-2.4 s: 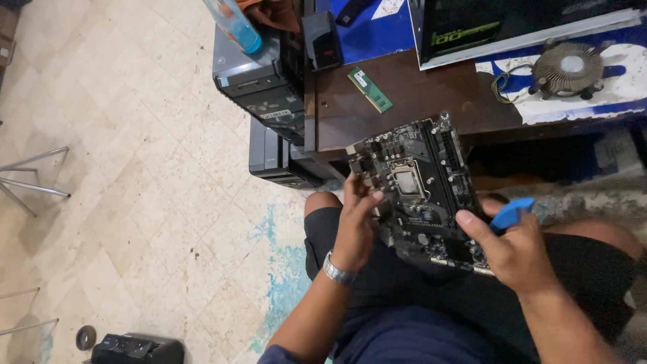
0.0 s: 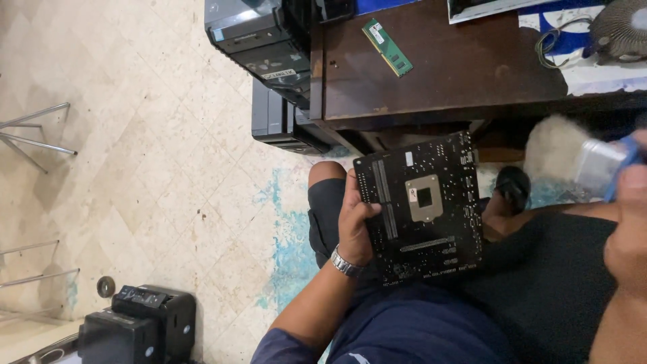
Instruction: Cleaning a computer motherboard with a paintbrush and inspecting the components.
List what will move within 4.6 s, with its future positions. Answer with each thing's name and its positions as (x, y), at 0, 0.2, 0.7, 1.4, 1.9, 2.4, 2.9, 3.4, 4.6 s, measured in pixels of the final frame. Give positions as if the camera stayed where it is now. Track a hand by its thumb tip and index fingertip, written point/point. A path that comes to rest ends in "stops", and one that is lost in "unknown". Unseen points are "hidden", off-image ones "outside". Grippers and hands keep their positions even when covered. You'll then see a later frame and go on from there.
black computer motherboard: (420, 209) (405, 188) (409, 177) (414, 180) (399, 185) (426, 206) (444, 205) (474, 205) (459, 182)
blue-handled paintbrush: (612, 167) (577, 204) (538, 226) (469, 256) (442, 255) (577, 229) (497, 225) (425, 242) (486, 203)
left hand: (377, 208)/(367, 173) (350, 196)/(346, 147) (345, 190)/(339, 151) (425, 207)/(405, 154) (416, 215)/(402, 182) (401, 233)/(396, 190) (421, 241)/(434, 191) (427, 243)/(439, 213) (434, 225)/(430, 182)
right hand: (608, 183)/(606, 153) (558, 193)/(540, 181) (510, 203)/(471, 193) (447, 247)/(451, 219) (415, 277)/(415, 231) (584, 231)/(586, 193) (473, 242)/(461, 203) (409, 237)/(396, 212) (463, 206)/(467, 175)

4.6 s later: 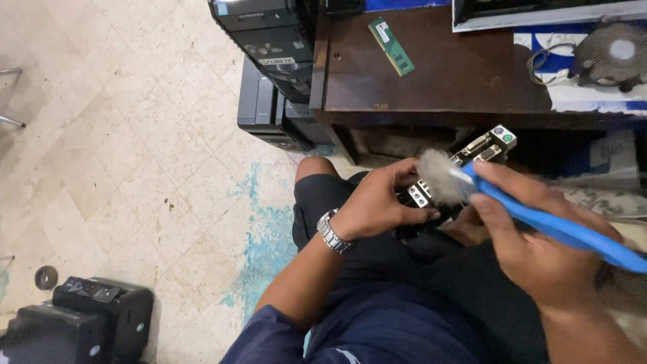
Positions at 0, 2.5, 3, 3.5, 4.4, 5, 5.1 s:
black computer motherboard: (463, 177) (475, 181) (464, 197) (462, 195) (454, 191) (405, 147) (414, 158)
blue-handled paintbrush: (495, 195) (549, 250) (598, 164) outside outside (604, 185) outside
left hand: (436, 217)/(434, 176) (447, 228)/(435, 164) (434, 233)/(430, 175) (426, 223)/(423, 163) (402, 214)/(400, 165) (366, 197)/(345, 162) (369, 202)/(353, 164)
right hand: (473, 197)/(479, 167) (505, 249)/(506, 222) (591, 174)/(595, 143) outside outside (608, 176)/(606, 153) outside

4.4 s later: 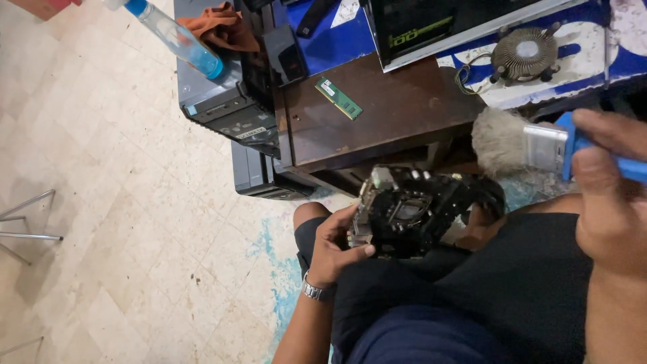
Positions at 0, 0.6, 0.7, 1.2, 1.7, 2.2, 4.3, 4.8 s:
black computer motherboard: (412, 214) (359, 187) (366, 195) (372, 197) (355, 164) (359, 158) (406, 203) (417, 230)
blue-handled paintbrush: (561, 148) (521, 184) (542, 164) (499, 186) (494, 211) (427, 234) hidden hidden
left hand: (372, 247)/(360, 203) (335, 240)/(311, 212) (337, 244)/(315, 215) (345, 244)/(322, 209) (335, 216)/(302, 189) (365, 233)/(317, 208) (332, 218)/(340, 188) (348, 272)/(343, 217)
right hand: (568, 158)/(574, 122) (518, 176)/(514, 155) (550, 180)/(549, 143) (510, 190)/(508, 160) (461, 214)/(460, 188) (412, 237)/(392, 219) unknown

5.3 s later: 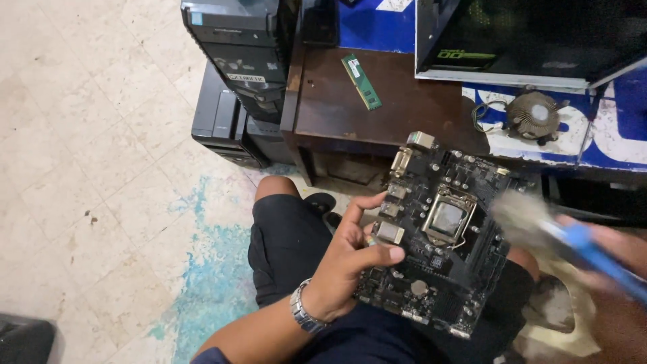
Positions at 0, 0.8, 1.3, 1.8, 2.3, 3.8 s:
black computer motherboard: (445, 241) (369, 219) (414, 216) (437, 230) (416, 223) (444, 234)
blue-handled paintbrush: (571, 241) (430, 118) stops
left hand: (401, 256)/(391, 203) (323, 238)/(315, 201) (369, 241)/(360, 195) (397, 253)/(388, 204) (378, 239)/(361, 200) (406, 239)/(400, 197)
right hand: (523, 251)/(529, 218) (422, 171)/(417, 123) (434, 222)/(493, 166) (449, 238)/(506, 187) (451, 241)/(451, 222) (482, 183)/(505, 169)

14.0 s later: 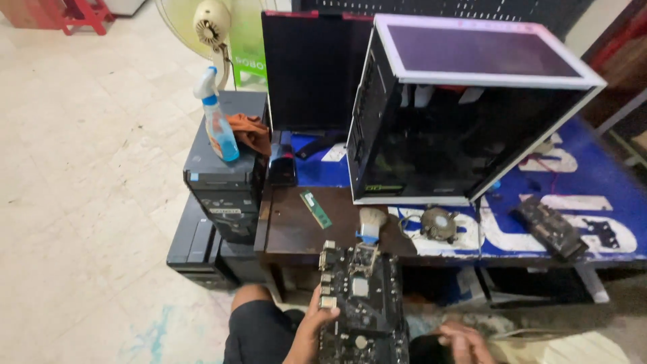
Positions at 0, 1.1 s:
black computer motherboard: (362, 305) (391, 300)
left hand: (334, 301)/(329, 282) (361, 305)/(358, 272)
right hand: (440, 336)/(434, 330) (406, 299)/(411, 271)

